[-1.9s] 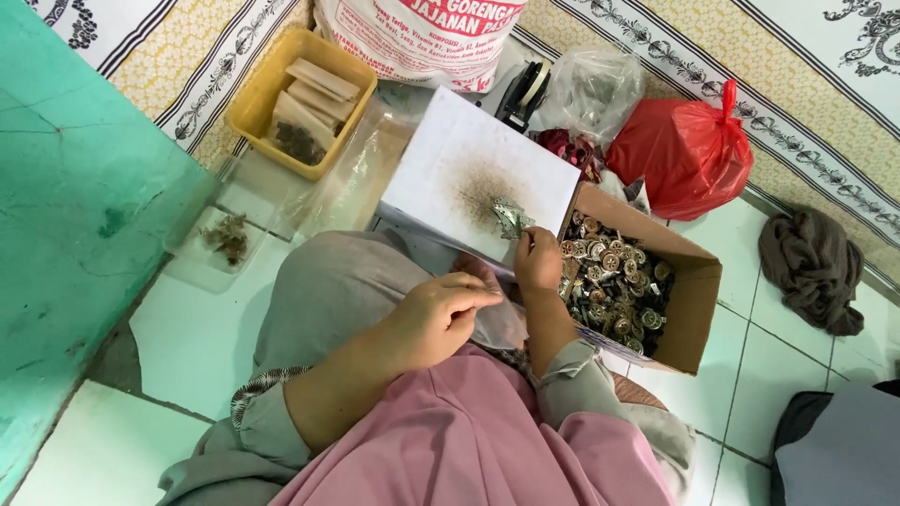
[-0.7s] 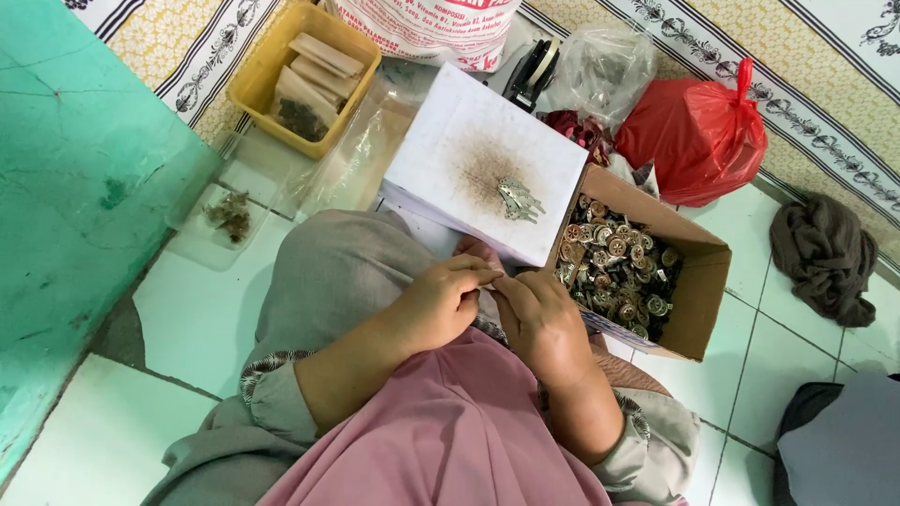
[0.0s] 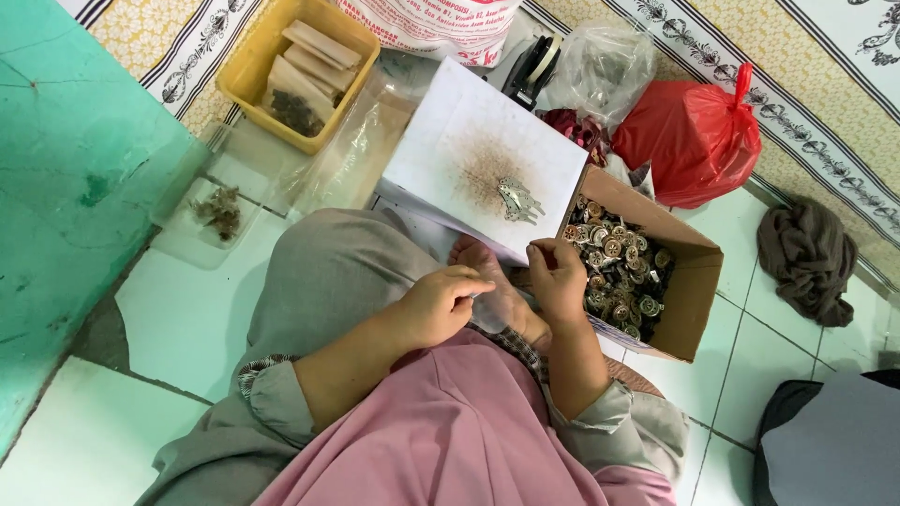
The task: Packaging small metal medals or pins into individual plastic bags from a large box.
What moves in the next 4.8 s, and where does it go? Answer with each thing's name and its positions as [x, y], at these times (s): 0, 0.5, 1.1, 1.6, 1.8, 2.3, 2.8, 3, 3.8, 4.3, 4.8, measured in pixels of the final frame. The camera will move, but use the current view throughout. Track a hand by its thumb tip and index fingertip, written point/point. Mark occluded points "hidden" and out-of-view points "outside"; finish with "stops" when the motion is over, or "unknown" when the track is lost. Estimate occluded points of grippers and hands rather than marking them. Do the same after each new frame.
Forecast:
small clear plastic bag: [489, 309] [478, 297] [481, 292] [483, 292] [482, 292] [483, 294] [483, 294] [483, 293] [485, 290] [514, 227] [496, 232]
left hand: [468, 298]/[493, 286] [461, 286]/[487, 272] [464, 285]/[486, 278] [463, 286]/[484, 279] [464, 286]/[484, 279] [464, 289]/[485, 279] [467, 292]/[484, 281] [468, 291]/[484, 280] [472, 289]/[485, 280] [498, 221]/[511, 214] [483, 225]/[497, 223]
right hand: [533, 250]/[534, 244] [518, 230]/[521, 226] [506, 226]/[522, 214] [506, 226]/[520, 209] [506, 226]/[518, 210] [507, 228]/[516, 214] [505, 225]/[519, 211] [504, 225]/[518, 212] [503, 213]/[527, 194] [504, 213]/[517, 201] [514, 214]/[520, 212]

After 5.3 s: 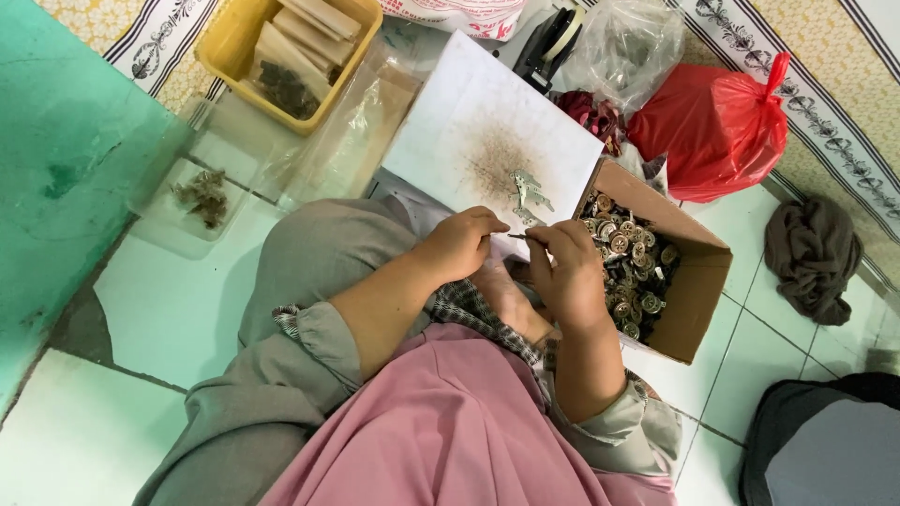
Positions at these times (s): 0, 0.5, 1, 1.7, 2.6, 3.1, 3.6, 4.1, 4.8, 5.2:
small clear plastic bag: [503, 250] [504, 250] [554, 275] [574, 305] [618, 301] [560, 280] [568, 274] [655, 300] [579, 267] [567, 266]
thin silver metal piece: [517, 236] [537, 222] [555, 245] [606, 309] hidden hidden hidden hidden hidden hidden
thin silver metal piece: hidden hidden hidden hidden hidden [515, 208] [661, 295] hidden hidden hidden
thin silver metal piece: hidden hidden hidden hidden hidden hidden hidden hidden [532, 189] [562, 195]
left hand: [486, 236]/[506, 232] [485, 241]/[503, 234] [534, 243]/[570, 244] [559, 283]/[593, 276] [587, 272]/[642, 271] [537, 264]/[574, 256] [552, 251]/[583, 245] [630, 270]/[676, 274] [551, 252]/[590, 246] [543, 244]/[582, 235]
right hand: [531, 238]/[529, 230] [537, 226]/[542, 214] [547, 237]/[552, 223] [613, 307]/[629, 311] [517, 230]/[523, 219] [519, 221]/[520, 220] [673, 298]/[673, 294] [648, 231]/[653, 225] [539, 199]/[542, 190] [575, 203]/[578, 194]

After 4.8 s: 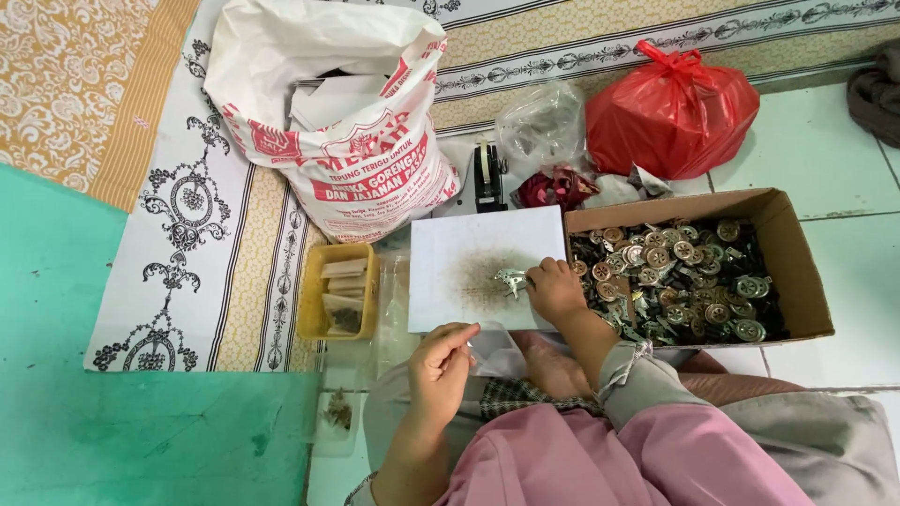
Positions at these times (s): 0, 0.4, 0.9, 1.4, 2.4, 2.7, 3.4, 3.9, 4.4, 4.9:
small clear plastic bag: [492, 347] [499, 347] [515, 365] [502, 349] [494, 380] [496, 380] [502, 382] [501, 383] [501, 388] [497, 389]
thin silver metal piece: [520, 282] [512, 282] [508, 362] hidden hidden hidden hidden hidden hidden hidden
left hand: [466, 352]/[478, 331] [469, 347]/[483, 322] [495, 352]/[510, 331] [471, 344]/[486, 324] [468, 380]/[480, 359] [470, 380]/[482, 358] [477, 380]/[489, 358] [476, 382]/[486, 360] [477, 386]/[487, 364] [474, 389]/[484, 368]
right hand: [530, 285]/[530, 275] [527, 279]/[524, 271] [519, 357]/[516, 355] [546, 289]/[542, 283] [525, 302]/[526, 303] [544, 297]/[549, 279] [548, 305]/[556, 299] [555, 303]/[557, 292] stops

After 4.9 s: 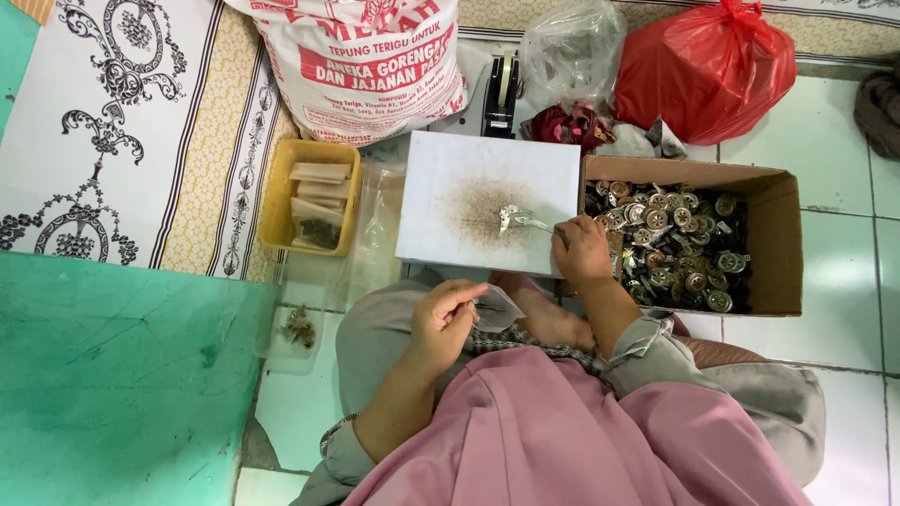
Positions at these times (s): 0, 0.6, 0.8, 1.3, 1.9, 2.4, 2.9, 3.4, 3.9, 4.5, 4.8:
thin silver metal piece: [534, 222] [532, 221] [532, 222] [534, 224] [535, 223] [506, 272] [507, 286] [509, 299] [504, 307] hidden hidden
left hand: [471, 305]/[488, 285] [467, 307]/[484, 287] [468, 308]/[485, 288] [470, 311]/[489, 291] [473, 310]/[493, 288] [474, 309]/[496, 287] [478, 311]/[498, 290] [478, 310]/[496, 292] [485, 310]/[501, 292] [480, 312]/[499, 296] [471, 317]/[496, 305]
right hand: [554, 236]/[558, 227] [546, 234]/[555, 228] [547, 236]/[554, 231] [550, 234]/[555, 232] [554, 231]/[553, 232] [526, 270]/[524, 271] [533, 290]/[527, 284] [541, 296]/[530, 295] [518, 302]/[515, 309] [527, 227]/[523, 223] [512, 222]/[499, 216]

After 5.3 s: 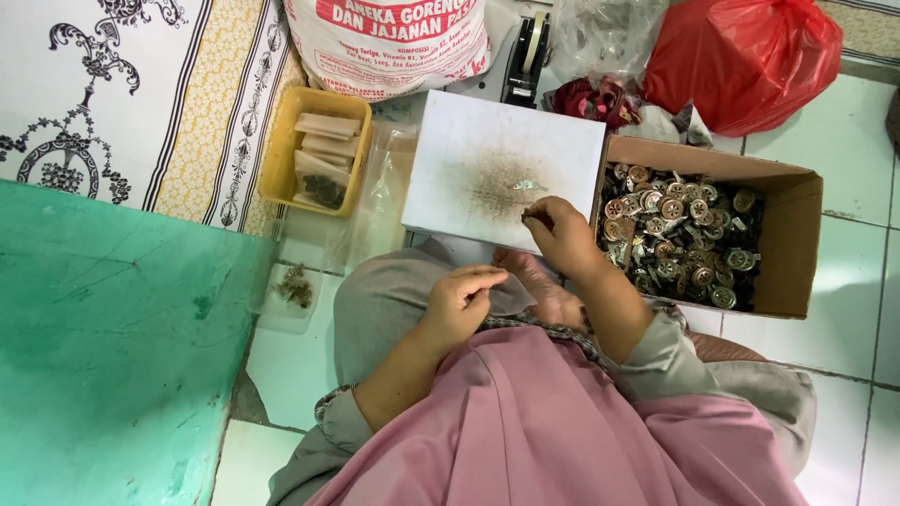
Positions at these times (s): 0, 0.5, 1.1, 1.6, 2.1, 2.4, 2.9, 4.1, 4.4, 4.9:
small clear plastic bag: [510, 294] [515, 292] [561, 236] [517, 266] [507, 275] [518, 277] [529, 278] [538, 285] stops
thin silver metal piece: [529, 186] [529, 186] [529, 186] [529, 191] [531, 200] [533, 191] [547, 262] hidden hidden hidden
left hand: [483, 291]/[508, 273] [496, 285]/[514, 265] [513, 236]/[552, 217] [483, 267]/[507, 244] [479, 275]/[502, 252] [485, 277]/[508, 252] [508, 278]/[525, 256] [509, 285]/[533, 260] [504, 283]/[529, 258] [502, 283]/[525, 260]
right hand: [531, 222]/[531, 216] [529, 288]/[524, 274] [586, 255]/[599, 212] [538, 201]/[541, 181] [534, 204]/[536, 198] [539, 205]/[543, 182] [554, 267]/[556, 262] [531, 323]/[560, 248] [539, 305]/[542, 291] [551, 306]/[558, 303]

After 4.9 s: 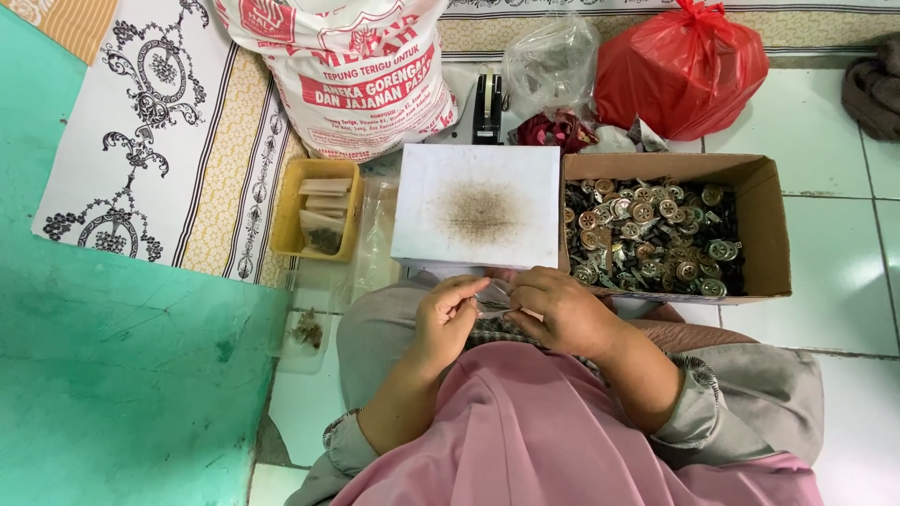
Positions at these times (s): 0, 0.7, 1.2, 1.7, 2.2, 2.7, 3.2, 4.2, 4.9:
small clear plastic bag: [495, 297] [503, 301] [500, 303] [503, 308] [504, 294] [490, 215] [490, 162] [490, 223] [497, 245]
left hand: [471, 303]/[487, 278] [490, 314]/[495, 294] [484, 304]/[489, 300] [500, 325]/[483, 327] [479, 301]/[481, 310] [467, 191]/[462, 178] [467, 136]/[472, 127] [476, 292]/[478, 288] [514, 225]/[526, 197]
right hand: [509, 314]/[514, 310] [525, 307]/[531, 310] [523, 301]/[518, 295] [526, 301]/[519, 294] [531, 284]/[531, 288] [518, 186]/[514, 182] [526, 141]/[520, 140] [524, 284]/[518, 276] [525, 277]/[521, 266]

